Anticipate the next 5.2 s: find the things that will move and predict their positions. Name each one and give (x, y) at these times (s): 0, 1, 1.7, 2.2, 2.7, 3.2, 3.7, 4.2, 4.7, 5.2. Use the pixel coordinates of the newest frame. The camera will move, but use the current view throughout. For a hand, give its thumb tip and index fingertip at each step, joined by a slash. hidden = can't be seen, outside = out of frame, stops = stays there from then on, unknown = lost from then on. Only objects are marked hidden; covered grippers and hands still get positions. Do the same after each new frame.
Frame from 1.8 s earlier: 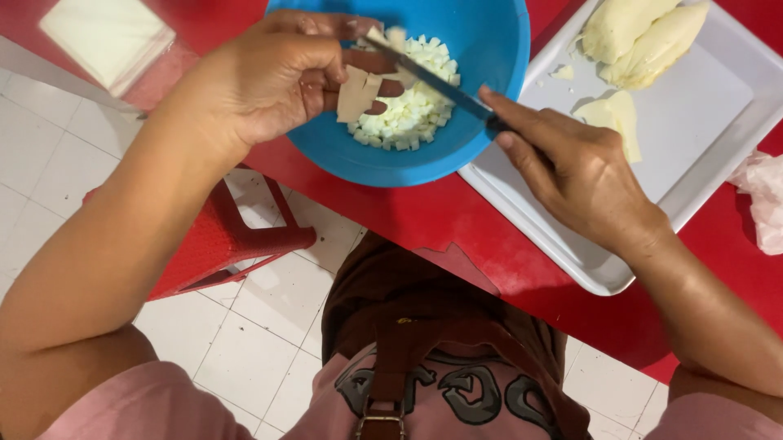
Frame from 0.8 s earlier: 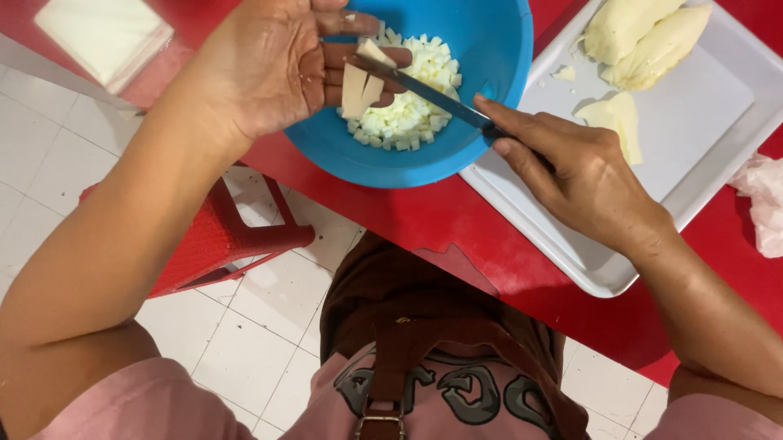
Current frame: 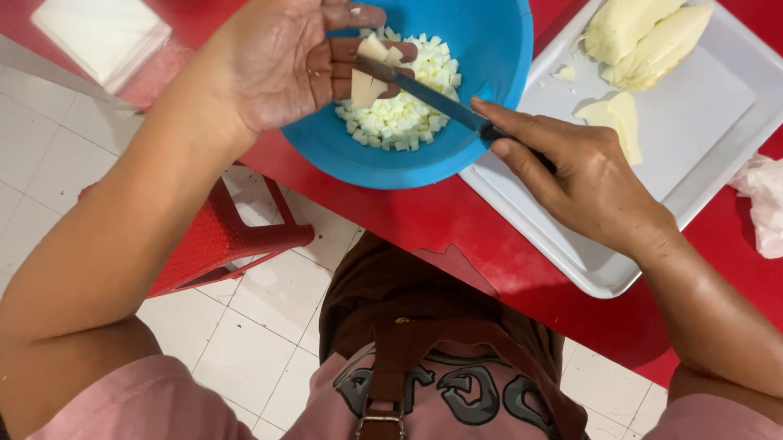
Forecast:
black-handled knife: (458, 111) (464, 114) (453, 109) (456, 106) (514, 79) (655, 117) (741, 153) (731, 164) (737, 155) (595, 140)
short pale cheese slice: (371, 73) (385, 56) (375, 55) (384, 45) hidden hidden hidden hidden hidden hidden
long curved pale cheese slice: (613, 119) (613, 119) (613, 119) (613, 119) (613, 119) (613, 119) (613, 119) (725, 170) outside (570, 134)
left hand: outside/(387, 19) (377, 73)/(398, 15) (333, 64)/(382, 15) (367, 69)/(391, 18) (402, 80)/(416, 35) (398, 65)/(390, 58) (582, 128)/(658, 98) (585, 120)/(615, 128) (634, 147)/(639, 128) (490, 81)/(511, 30)
right hand: (499, 154)/(482, 103) (510, 158)/(484, 108) (509, 150)/(489, 101) (504, 152)/(484, 98) (549, 126)/(542, 78) (668, 165)/(666, 121) (733, 189)/(736, 156) (734, 198)/(733, 169) (733, 200)/(736, 163) (629, 206)/(647, 159)

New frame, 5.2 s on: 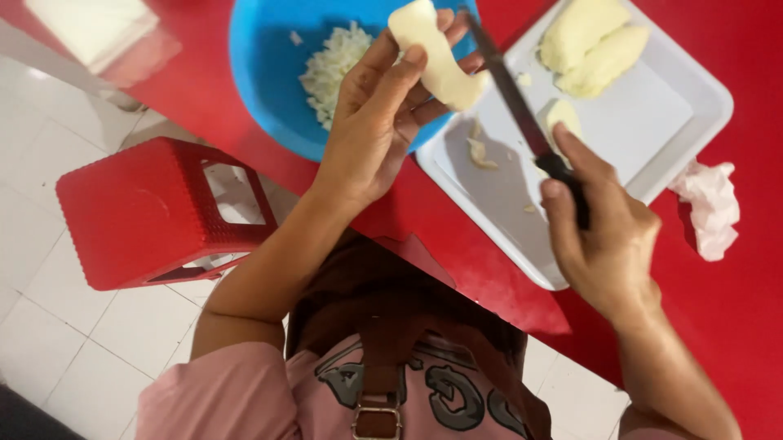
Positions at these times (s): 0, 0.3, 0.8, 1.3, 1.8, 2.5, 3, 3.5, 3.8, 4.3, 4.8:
black-handled knife: (526, 122) (430, 79) (421, 76) (415, 78) (413, 78) (410, 90) (409, 88) (406, 86) (408, 90) (387, 98) (434, 81)
long curved pale cheese slice: (436, 59) (329, 32) (311, 28) (308, 34) (312, 31) (316, 31) (316, 34) (313, 32) (318, 36) (308, 43) (301, 51)
left hand: (420, 53)/(444, 13) (350, 43)/outside (344, 44)/outside (340, 44)/outside (339, 44)/outside (342, 49)/outside (343, 51)/outside (339, 50)/outside (340, 43)/(358, 0) (327, 50)/(336, 4) (324, 46)/(341, 9)
right hand: (557, 185)/(569, 140) (480, 137)/(466, 93) (473, 127)/(456, 90) (467, 129)/(446, 91) (460, 137)/(443, 90) (461, 138)/(440, 101) (460, 136)/(441, 99) (450, 140)/(433, 93) (452, 138)/(432, 97) (428, 154)/(412, 103) (461, 140)/(463, 84)

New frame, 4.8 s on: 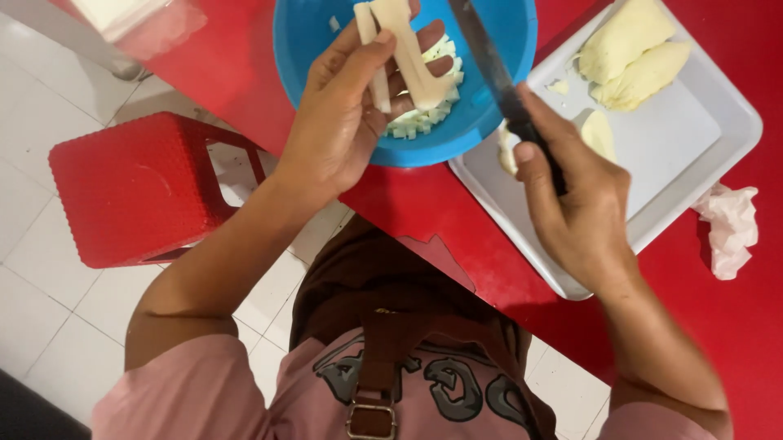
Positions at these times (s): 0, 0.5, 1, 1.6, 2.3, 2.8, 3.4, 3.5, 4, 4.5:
black-handled knife: (502, 88) (457, 100) (481, 91) (463, 89) (457, 87) (453, 88) (457, 83) (466, 83) (455, 86) (454, 82)
long curved pale cheese slice: (399, 54) (404, 59) (400, 69) (367, 62) (369, 59) (369, 59) (369, 63) (366, 64) (364, 58) (364, 54)
left hand: (390, 41)/(408, 2) (394, 49)/(412, 2) (363, 18)/(426, 25) (372, 23)/(407, 31) (370, 12)/(414, 29) (374, 19)/(409, 32) (378, 28)/(407, 35) (378, 28)/(408, 39) (376, 14)/(408, 32) (365, 24)/(398, 29)
right hand: (523, 152)/(532, 94) (482, 155)/(485, 106) (507, 145)/(506, 88) (499, 146)/(497, 94) (494, 135)/(488, 95) (492, 141)/(486, 94) (492, 136)/(488, 88) (495, 134)/(492, 84) (488, 140)/(483, 92) (488, 138)/(488, 87)

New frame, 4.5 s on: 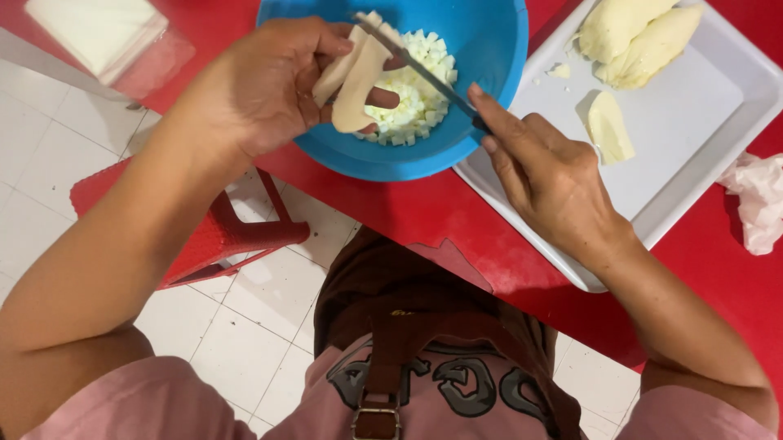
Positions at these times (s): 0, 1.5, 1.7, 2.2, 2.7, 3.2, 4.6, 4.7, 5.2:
black-handled knife: (448, 93) (452, 95) (446, 107) (443, 108) (457, 89) (445, 62) (456, 16) (457, 17) (457, 41)
long curved pale cheese slice: (352, 76) (359, 90) (359, 84) (364, 85) (364, 85) (381, 100) (413, 88) stops
left hand: (349, 47)/(384, 45) (349, 48)/(389, 50) (341, 12)/(396, 44) outside/(403, 45) (347, 28)/(393, 39) (362, 82)/(381, 49) (371, 43)/(428, 69) (391, 66)/(424, 62) (401, 92)/(415, 61)
right hand: (489, 145)/(483, 95) (492, 145)/(484, 91) (488, 154)/(477, 107) (484, 152)/(472, 108) (493, 142)/(489, 85) (449, 114)/(460, 102) (405, 58)/(413, 50) (406, 55)/(418, 51) (431, 37)/(448, 50)

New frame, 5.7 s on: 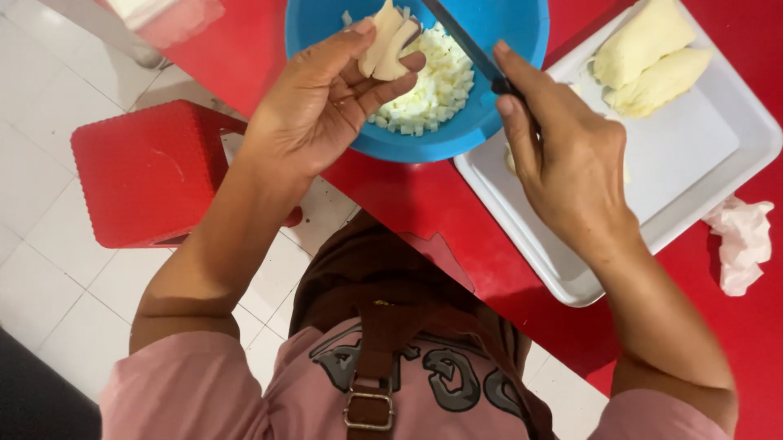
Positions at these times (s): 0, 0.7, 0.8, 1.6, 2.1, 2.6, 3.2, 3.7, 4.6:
black-handled knife: (475, 54) (467, 80) (465, 77) (465, 79) (466, 77) (456, 79) (456, 85) (457, 80) (461, 73)
long curved pale cheese slice: (387, 43) (395, 40) (395, 37) (401, 35) (395, 31) (395, 27) (393, 28) (395, 21) (395, 12)
left hand: (372, 27)/(395, 23) (385, 25)/(399, 16) (382, 22)/(395, 16) (391, 21)/(409, 17) (383, 24)/(412, 14) (391, 29)/(399, 25) (387, 31)/(411, 11) (386, 31)/(406, 20) (387, 25)/(406, 10)
right hand: (507, 104)/(507, 51) (503, 126)/(503, 87) (502, 125)/(502, 84) (497, 127)/(501, 82) (498, 129)/(502, 82) (489, 132)/(491, 82) (487, 132)/(487, 86) (486, 130)/(491, 82) (487, 126)/(493, 74)

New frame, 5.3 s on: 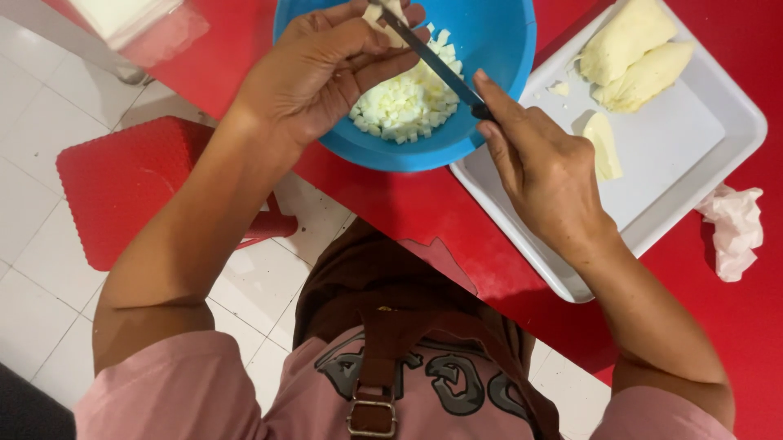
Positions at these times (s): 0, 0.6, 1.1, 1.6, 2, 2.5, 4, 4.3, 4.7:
black-handled knife: (453, 81) (453, 86) (466, 70) (456, 96) (449, 90) (450, 89) (505, 101) (607, 108) outside
left hand: (390, 39)/(408, 12) (396, 25)/outside (395, 35)/(402, 3) (373, 40)/(397, 11) (378, 36)/(395, 15) (371, 30)/outside unknown
right hand: (484, 132)/(487, 82) (476, 132)/(479, 83) (499, 117)/(498, 80) (487, 138)/(484, 96) (482, 138)/(480, 92) (486, 135)/(484, 90) (562, 116)/(547, 103) (618, 136)/(644, 110) outside

